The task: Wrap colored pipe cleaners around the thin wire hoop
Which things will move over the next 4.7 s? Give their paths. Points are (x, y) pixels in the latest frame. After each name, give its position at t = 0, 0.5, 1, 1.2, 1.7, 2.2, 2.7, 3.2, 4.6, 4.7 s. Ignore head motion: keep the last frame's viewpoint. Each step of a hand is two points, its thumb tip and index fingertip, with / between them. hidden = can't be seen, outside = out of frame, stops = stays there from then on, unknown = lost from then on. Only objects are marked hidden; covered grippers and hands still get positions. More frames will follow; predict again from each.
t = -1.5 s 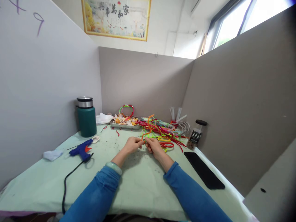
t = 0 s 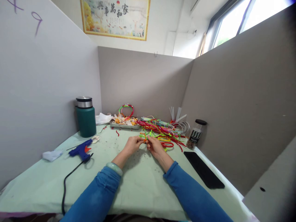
right hand: (147, 135)/(148, 139) (144, 139)/(143, 140) stops

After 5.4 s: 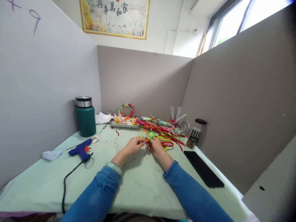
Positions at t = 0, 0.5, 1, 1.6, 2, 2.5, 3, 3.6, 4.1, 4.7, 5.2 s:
thin wire hoop partly wrapped in green: (149, 137) (144, 133) (141, 135) (141, 137) (142, 136) (142, 137) (142, 134) (141, 135) (140, 137) (142, 137) (142, 138)
orange pipe cleaner: (147, 135) (142, 136) (142, 138) (144, 138) (139, 131) (144, 134) (143, 140) (137, 154) (144, 146) (145, 141) (151, 132)
left hand: (145, 143)/(148, 144) (140, 136)/(141, 135) (138, 139)/(139, 142) (144, 143)/(142, 147) (141, 137)/(138, 144) (142, 141)/(140, 144) (140, 140)/(139, 142) (139, 139)/(139, 141) (139, 141)/(139, 143) (141, 142)/(141, 142) (143, 142)/(143, 144)
right hand: (147, 138)/(148, 139) (146, 136)/(146, 138) (147, 136)/(147, 139) (145, 136)/(144, 138) (144, 137)/(143, 141) (145, 137)/(144, 136) (145, 140)/(144, 142) (143, 139)/(143, 143) (142, 141)/(141, 140) (145, 138)/(144, 144) (146, 136)/(145, 143)

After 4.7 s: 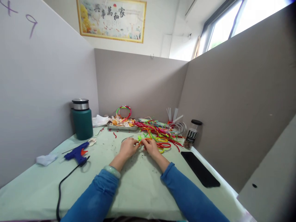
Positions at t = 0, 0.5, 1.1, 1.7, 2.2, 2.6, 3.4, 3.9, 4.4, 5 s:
thin wire hoop partly wrapped in green: (140, 139) (140, 140) (138, 140) (138, 140) (138, 140) (139, 139) (142, 137) (144, 136) (144, 134) (136, 128)
orange pipe cleaner: (142, 142) (149, 133) (142, 132) (147, 136) (146, 134) (136, 133) (140, 133) (141, 139) (141, 142) (137, 138)
left hand: (139, 144)/(139, 144) (140, 144)/(141, 146) (139, 143)/(139, 144) (139, 145)/(140, 147) (139, 145)/(140, 147) (135, 138)/(136, 138) (139, 139)/(141, 137) (140, 140)/(142, 140) (140, 144)/(141, 147) (136, 135)/(137, 136)
right hand: (142, 139)/(142, 145) (144, 138)/(143, 145) (142, 141)/(142, 144) (141, 139)/(142, 145) (142, 138)/(144, 144) (139, 140)/(139, 145) (144, 137)/(143, 139) (143, 137)/(144, 141) (142, 139)/(144, 141) (138, 142)/(137, 145)

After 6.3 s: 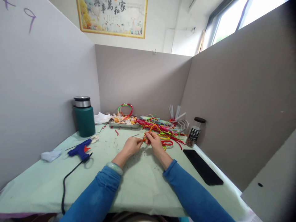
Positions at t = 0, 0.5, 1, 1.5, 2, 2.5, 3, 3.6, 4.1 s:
thin wire hoop partly wrapped in green: (142, 138) (144, 135) (146, 133) (146, 136) (145, 134) (145, 134) (143, 130) stops
orange pipe cleaner: (149, 131) (138, 131) (140, 132) (142, 132) (143, 136) (143, 137) (141, 135) (144, 134) (144, 135)
left hand: (143, 142)/(144, 146) (142, 137)/(139, 144) (142, 139)/(141, 147) (143, 138)/(142, 138) (142, 138)/(146, 136) (141, 138)/(144, 137) (139, 134)/(140, 133) (141, 135)/(142, 139) (139, 137)/(141, 138)
right hand: (147, 133)/(145, 135) (144, 135)/(144, 140) (144, 136)/(146, 141) (146, 135)/(147, 139) (147, 134)/(147, 138) (148, 133)/(146, 137) (141, 138)/(140, 140) (149, 133)/(147, 134) (148, 134)/(146, 135)

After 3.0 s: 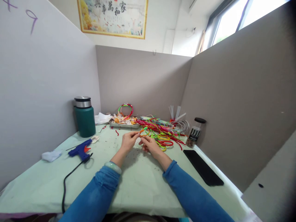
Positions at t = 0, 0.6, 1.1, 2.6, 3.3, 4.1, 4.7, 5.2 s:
left hand: (139, 134)/(140, 133) (141, 135)/(142, 139) (139, 137)/(141, 138) (140, 139)/(139, 146) (142, 138)/(145, 135) (140, 136)/(141, 136) (140, 135)/(141, 134) (138, 134)/(139, 138)
right hand: (141, 139)/(140, 140) (149, 134)/(147, 134) (148, 134)/(146, 136) (144, 136)/(146, 140) (147, 134)/(146, 136) (147, 133)/(145, 138) (146, 134)/(144, 135) (146, 135)/(145, 136)

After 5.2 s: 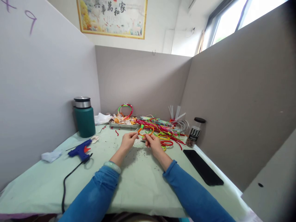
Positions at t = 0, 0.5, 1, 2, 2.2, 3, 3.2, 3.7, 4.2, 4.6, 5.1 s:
thin wire hoop partly wrapped in green: (141, 128) (142, 134) (144, 137) (146, 135) (146, 136) (147, 134) (145, 135) (143, 133) (140, 132) (143, 137) (144, 136)
orange pipe cleaner: (141, 134) (143, 136) (141, 132) (141, 132) (143, 133) (144, 141) (141, 141) (140, 136) (140, 136) (142, 139) (143, 135)
left hand: (138, 134)/(139, 138) (139, 140)/(140, 145) (142, 138)/(139, 145) (141, 137)/(140, 140) (142, 137)/(141, 134) (142, 141)/(144, 142) (140, 138)/(141, 139) (139, 137)/(140, 140) (137, 135)/(139, 137) (140, 141)/(143, 142) (141, 139)/(140, 144)
right hand: (146, 135)/(144, 136) (147, 133)/(145, 136) (146, 134)/(144, 136) (145, 136)/(146, 139) (146, 134)/(146, 138) (146, 135)/(147, 137) (144, 136)/(143, 139) (143, 140)/(143, 143) (141, 141)/(141, 143) (145, 137)/(143, 138) (145, 136)/(145, 131)

